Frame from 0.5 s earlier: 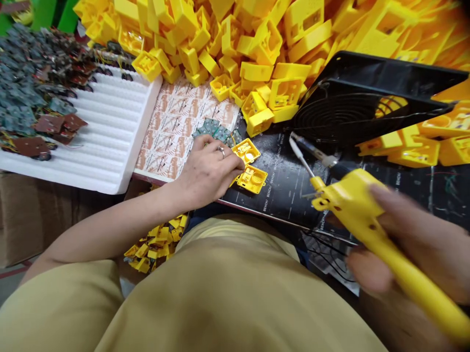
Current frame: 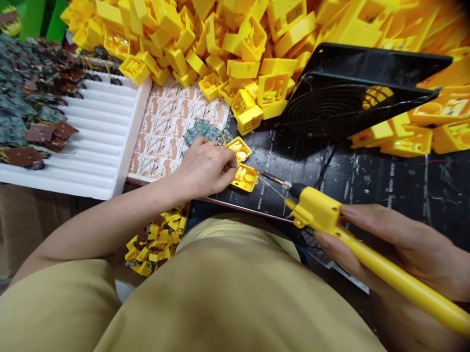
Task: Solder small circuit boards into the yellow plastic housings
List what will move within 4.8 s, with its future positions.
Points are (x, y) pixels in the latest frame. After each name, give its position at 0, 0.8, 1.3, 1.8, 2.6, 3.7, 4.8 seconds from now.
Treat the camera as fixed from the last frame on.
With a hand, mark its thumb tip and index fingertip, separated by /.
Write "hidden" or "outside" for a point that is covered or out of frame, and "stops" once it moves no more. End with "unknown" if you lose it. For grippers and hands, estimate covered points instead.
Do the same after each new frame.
yellow soldering gun: (317, 210) (286, 205) (319, 205) (315, 211) (288, 216) hidden (197, 85)
left hand: (233, 168)/(229, 170) (235, 166)/(229, 170) (236, 165)/(228, 171) (234, 173)/(229, 179) (235, 177)/(227, 181) (232, 175)/(227, 177) (175, 148)/(171, 148)
right hand: (314, 230)/(335, 204) (289, 225)/(299, 227) (322, 227)/(323, 225) (317, 233)/(320, 207) (297, 235)/(307, 238) unknown

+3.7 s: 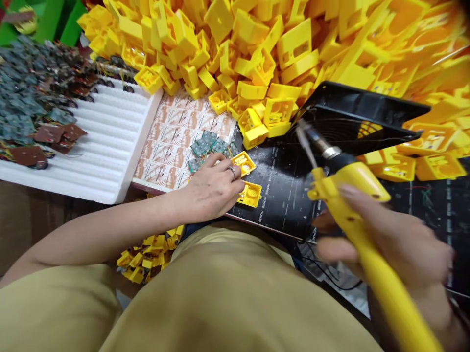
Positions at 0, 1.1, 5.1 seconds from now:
yellow soldering gun: hidden (210, 103) (269, 160)
yellow plastic housing: hidden (202, 141) (220, 150)
left hand: (237, 189)/(231, 190) (182, 157)/(178, 156) (199, 149)/(197, 160)

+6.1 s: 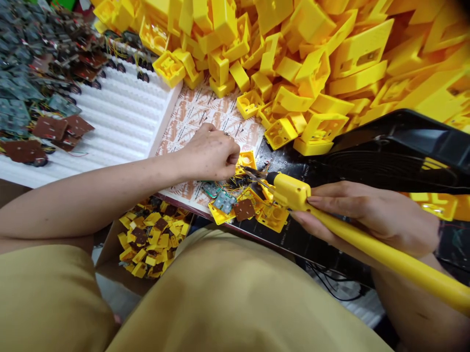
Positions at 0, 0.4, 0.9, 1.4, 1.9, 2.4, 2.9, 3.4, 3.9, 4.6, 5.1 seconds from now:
yellow soldering gun: (291, 192) (286, 187) (286, 183) (383, 123) (284, 110) (279, 85) (239, 90) (239, 91) (248, 116) (275, 108) (276, 114)
yellow plastic housing: (246, 162) (248, 162) (248, 161) (247, 163) (248, 162) (257, 173) stops
yellow plastic housing: (250, 104) (250, 104) (250, 104) (250, 104) (250, 104) (247, 128) (236, 134) (237, 142) hidden hidden hidden
small wired circuit board: hidden hidden hidden hidden hidden hidden hidden hidden (207, 158) (221, 174) (221, 175)
left hand: (231, 165)/(227, 168) (232, 166)/(228, 167) (233, 166)/(228, 167) (233, 166)/(229, 168) (233, 163)/(231, 164) (232, 151)/(241, 147) (214, 180)/(223, 175) (210, 168)/(211, 165) (216, 166)/(217, 168) (233, 163)/(237, 166) (235, 166)/(240, 171)
right hand: (290, 213)/(303, 209) (297, 204)/(306, 207) (304, 199)/(312, 203) (316, 174)/(307, 150) (276, 144)/(263, 140) (257, 136)/(254, 118) (235, 139)/(232, 119) (228, 143)/(227, 122) (240, 158)/(235, 140) (237, 164)/(237, 144) (240, 171)/(237, 150)

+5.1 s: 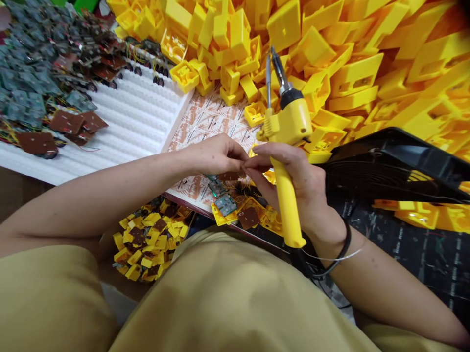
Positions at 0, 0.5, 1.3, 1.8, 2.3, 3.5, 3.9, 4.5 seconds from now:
yellow soldering gun: (289, 123) (286, 119) (277, 127) (296, 149) (317, 174) hidden (325, 173) (327, 175)
right hand: (251, 173)/(253, 153) (251, 172)/(251, 152) (267, 162)/(258, 148) unknown

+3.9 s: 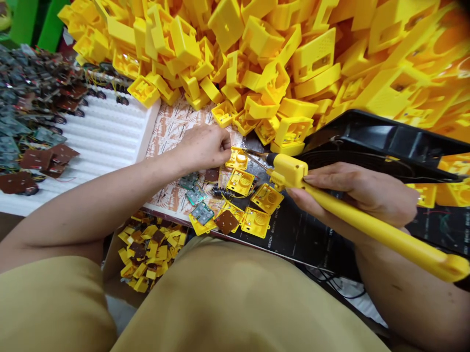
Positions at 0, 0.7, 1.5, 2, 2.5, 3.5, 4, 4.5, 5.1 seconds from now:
yellow soldering gun: (289, 171) (289, 174) (302, 171) (297, 190) (288, 192) (274, 159) (264, 138) (194, 109) (220, 130)
yellow plastic housing: (237, 158) (237, 158) (247, 160) (251, 166) stops
yellow plastic housing: (224, 114) (224, 114) (224, 114) (224, 114) (224, 114) (223, 119) (209, 151) (207, 150) (221, 164)
small wired circuit board: (189, 181) (189, 181) (189, 181) (189, 181) (189, 181) (189, 181) (189, 181) (185, 176) (196, 170)
left hand: (225, 152)/(225, 154) (230, 158)/(231, 159) (236, 156)/(239, 157) (235, 163)/(235, 165) (238, 163)/(234, 163) (212, 127)/(214, 123) (193, 168)/(198, 167) (183, 180)/(183, 169) (193, 164)/(203, 158)
right hand: (289, 190)/(297, 187) (295, 190)/(302, 171) (306, 189)/(312, 166) (302, 208)/(314, 203) (292, 211)/(305, 209) unknown

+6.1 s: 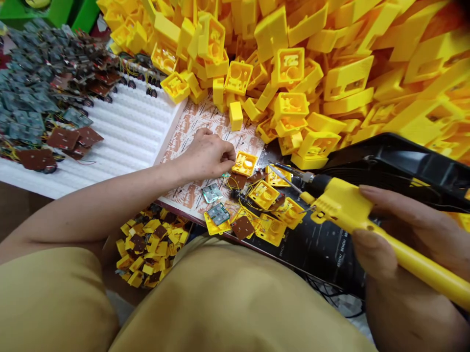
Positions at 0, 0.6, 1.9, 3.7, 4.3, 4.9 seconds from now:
yellow soldering gun: (310, 186) (280, 187) (302, 177) (343, 168) (257, 126) (262, 120)
yellow plastic housing: (236, 115) (236, 115) (236, 115) (222, 131) (199, 154) (199, 154)
small wired circuit board: (225, 175) hidden (223, 174) (223, 160) (237, 157) (240, 161)
left hand: (230, 161)/(230, 164) (230, 166)/(227, 168) (235, 154)/(236, 157) (223, 143)/(219, 129) (216, 177)/(221, 180) (207, 195)/(209, 202)

